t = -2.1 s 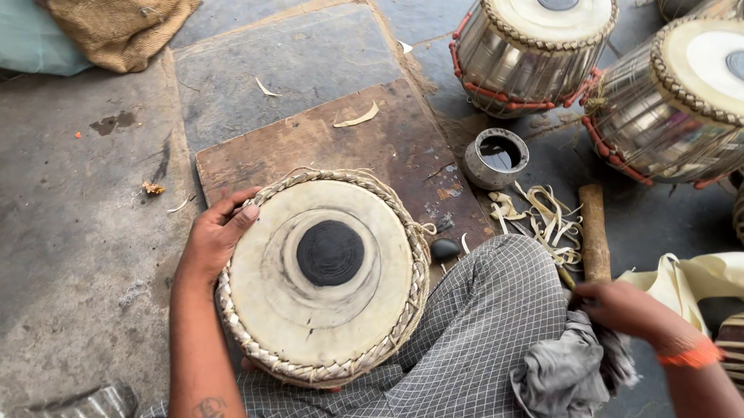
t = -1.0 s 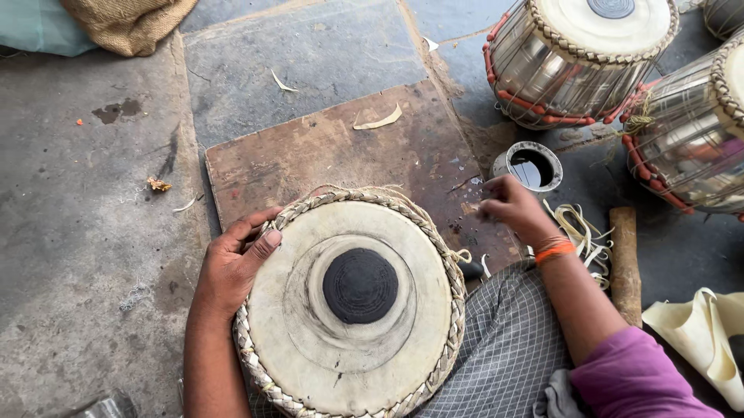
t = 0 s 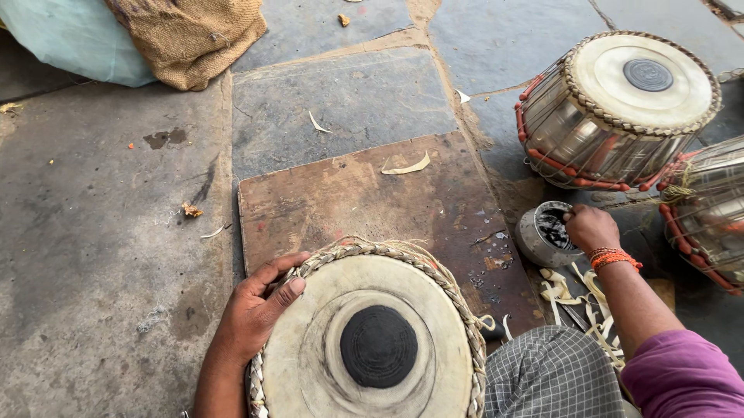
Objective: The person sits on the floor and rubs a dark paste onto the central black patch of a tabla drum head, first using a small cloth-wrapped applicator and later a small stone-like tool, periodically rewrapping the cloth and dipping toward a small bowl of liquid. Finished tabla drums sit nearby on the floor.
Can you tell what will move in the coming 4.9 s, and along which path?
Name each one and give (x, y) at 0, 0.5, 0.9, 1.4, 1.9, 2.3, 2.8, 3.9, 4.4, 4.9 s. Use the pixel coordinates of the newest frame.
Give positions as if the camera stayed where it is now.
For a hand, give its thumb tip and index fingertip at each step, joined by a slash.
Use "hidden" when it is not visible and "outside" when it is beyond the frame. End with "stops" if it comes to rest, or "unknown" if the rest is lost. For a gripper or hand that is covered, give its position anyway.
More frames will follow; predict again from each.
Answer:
tabla drum with braided rim and black patch: (366, 346) (366, 346) (366, 346) (378, 348) (375, 349) (371, 350) (370, 352) (384, 350) (387, 343) (384, 350)
small dark scraping tool: hidden hidden (593, 208) (601, 211) (589, 224) (585, 223) (566, 224) (426, 287) (432, 397) (425, 284)
left hand: (302, 283)/(307, 258) (302, 279)/(307, 254) (305, 274)/(307, 250) (310, 267)/(312, 243) (313, 267)/(312, 241) (310, 271)/(311, 246) (311, 273)/(310, 247) (322, 266)/(321, 243) (321, 261)/(318, 242) (333, 270)/(326, 236)
right hand: (552, 202)/(560, 204) (575, 177)/(589, 186) (580, 202)/(580, 191) (575, 210)/(580, 189) (579, 212)/(573, 203) (579, 189)/(589, 209) (567, 207)/(555, 205) (410, 294)/(407, 280) (418, 395)/(416, 378) (409, 292)/(406, 275)

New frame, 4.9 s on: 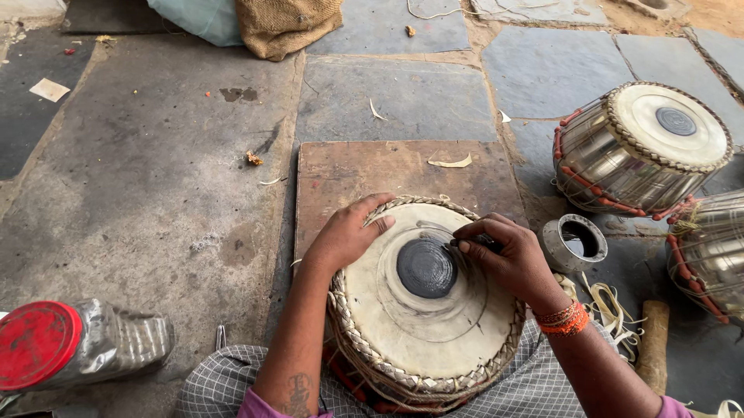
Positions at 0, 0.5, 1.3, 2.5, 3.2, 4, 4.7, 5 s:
small dark scraping tool: (474, 243) (457, 242) (487, 262) (474, 293) (468, 255) (486, 280) (462, 275) (476, 336)
left hand: (397, 219)/(390, 194) (393, 221)/(391, 199) (403, 211)/(396, 187) (394, 216)/(395, 202) (396, 217)/(395, 202) (386, 217)/(370, 209) (398, 219)/(399, 205) (398, 218)/(395, 202)
right hand: (460, 247)/(459, 234) (446, 247)/(443, 239) (478, 264)/(475, 253) (460, 298)/(457, 284) (457, 262)/(453, 249) (474, 282)/(474, 270) (452, 279)/(447, 265) (461, 333)/(462, 319)

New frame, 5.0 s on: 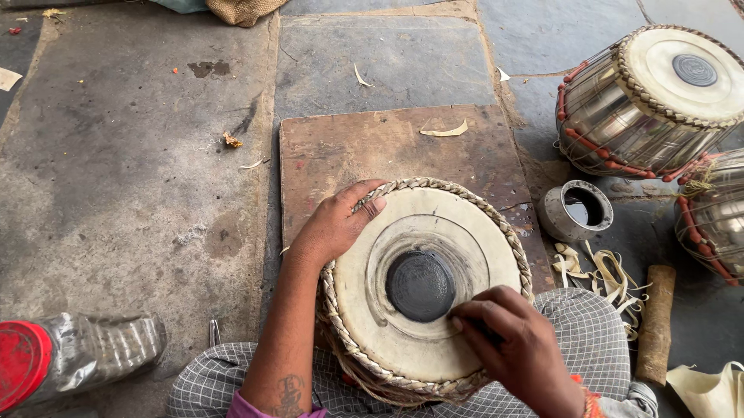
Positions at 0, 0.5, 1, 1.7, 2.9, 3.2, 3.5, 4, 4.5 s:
tabla drum with braided rim and black patch: (425, 284) (428, 284) (427, 286) (424, 284) (423, 284) (425, 288) (423, 287) (414, 274) (419, 279)
small dark scraping tool: (472, 324) (481, 260) (473, 270) (476, 249) (479, 239) (463, 250) (489, 277) (496, 251) (461, 234)
left hand: (385, 201)/(382, 182) (394, 200)/(389, 173) (394, 197)/(391, 174) (392, 206)/(384, 175) (386, 201)/(378, 179) (383, 203)/(380, 185) (380, 200)/(377, 185) (357, 196)/(335, 194) (383, 201)/(376, 173)
right hand: (456, 322)/(457, 307) (466, 266)/(464, 253) (459, 272)/(457, 259) (462, 256)/(460, 244) (464, 247)/(462, 235) (453, 255)/(445, 241) (474, 277)/(472, 266) (479, 252)/(483, 242) (451, 238)/(448, 225)

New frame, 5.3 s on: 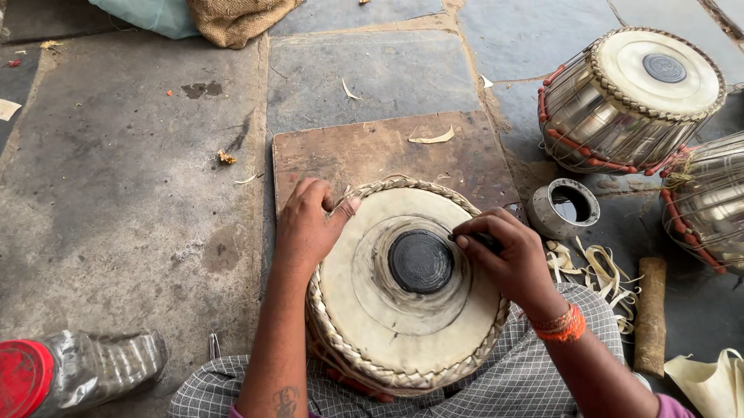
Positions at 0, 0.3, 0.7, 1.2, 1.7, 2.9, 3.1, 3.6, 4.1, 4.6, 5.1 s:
small dark scraping tool: (473, 238) (454, 231) (476, 294) (468, 233) (476, 286) (464, 303) (461, 297) (455, 234) (458, 268) (474, 257) (442, 248)
left hand: (358, 205)/(327, 205) (372, 209)/(354, 187) (372, 207)/(355, 189) (376, 212)/(365, 186) (371, 205)/(365, 190) (377, 219)/(365, 190) (369, 217)/(349, 189) (381, 217)/(371, 184) (382, 220)/(372, 190) (356, 215)/(332, 221) (377, 210)/(372, 190)
right hand: (461, 241)/(461, 231) (441, 238)/(437, 227) (458, 292)/(460, 282) (455, 237)/(455, 226) (461, 290)/(461, 280) (447, 307)/(446, 295) (446, 300)/(446, 287) (440, 243)/(439, 230) (444, 271)/(441, 261) (460, 260)/(461, 249) (427, 254)/(423, 244)

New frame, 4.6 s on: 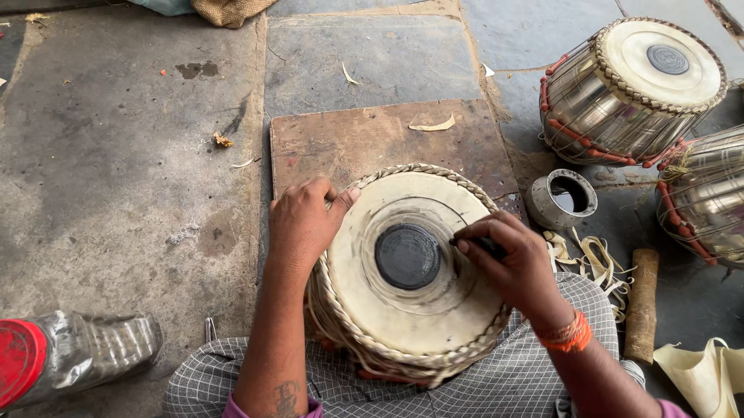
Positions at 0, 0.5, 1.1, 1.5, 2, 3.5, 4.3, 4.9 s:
small dark scraping tool: (475, 243) (443, 233) (479, 260) (459, 228) (467, 258) (478, 282) (458, 237) (479, 288)
left hand: (356, 200)/(332, 206) (378, 195)/(373, 175) (365, 200)/(352, 182) (382, 195)/(373, 169) (379, 199)/(369, 173) (372, 193)/(367, 172) (375, 198)/(368, 173) (370, 195)/(357, 175)
right hand: (461, 246)/(463, 235) (428, 239)/(425, 230) (466, 264)/(467, 254) (444, 239)/(442, 222) (450, 261)/(448, 250) (463, 282)/(462, 271) (445, 242)/(440, 230) (464, 284)/(465, 274)

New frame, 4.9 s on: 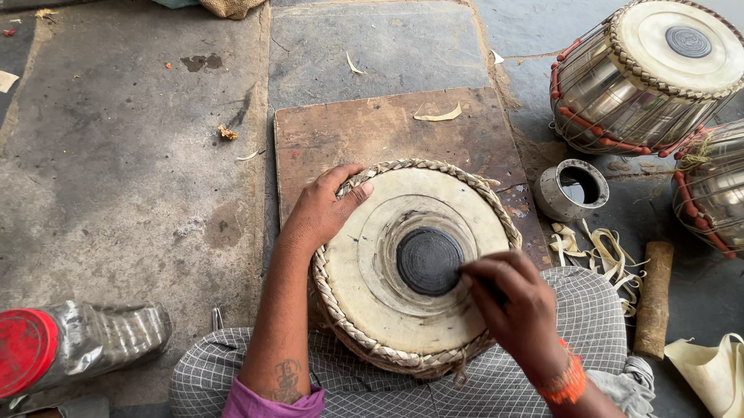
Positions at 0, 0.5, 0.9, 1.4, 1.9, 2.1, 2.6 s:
small dark scraping tool: (481, 281) (468, 219) (488, 267) (473, 211) (479, 240) (471, 284) (465, 208)
left hand: (372, 187)/(360, 167) (372, 184)/(368, 160) (364, 178)/(366, 163) (364, 178)/(353, 151) (361, 181)/(364, 160) stops
right hand: (466, 277)/(467, 267) (454, 226)/(451, 214) (470, 269)/(472, 259) (460, 215)/(459, 204) (465, 241)/(463, 229) (456, 279)/(458, 268) (449, 213)/(447, 203)

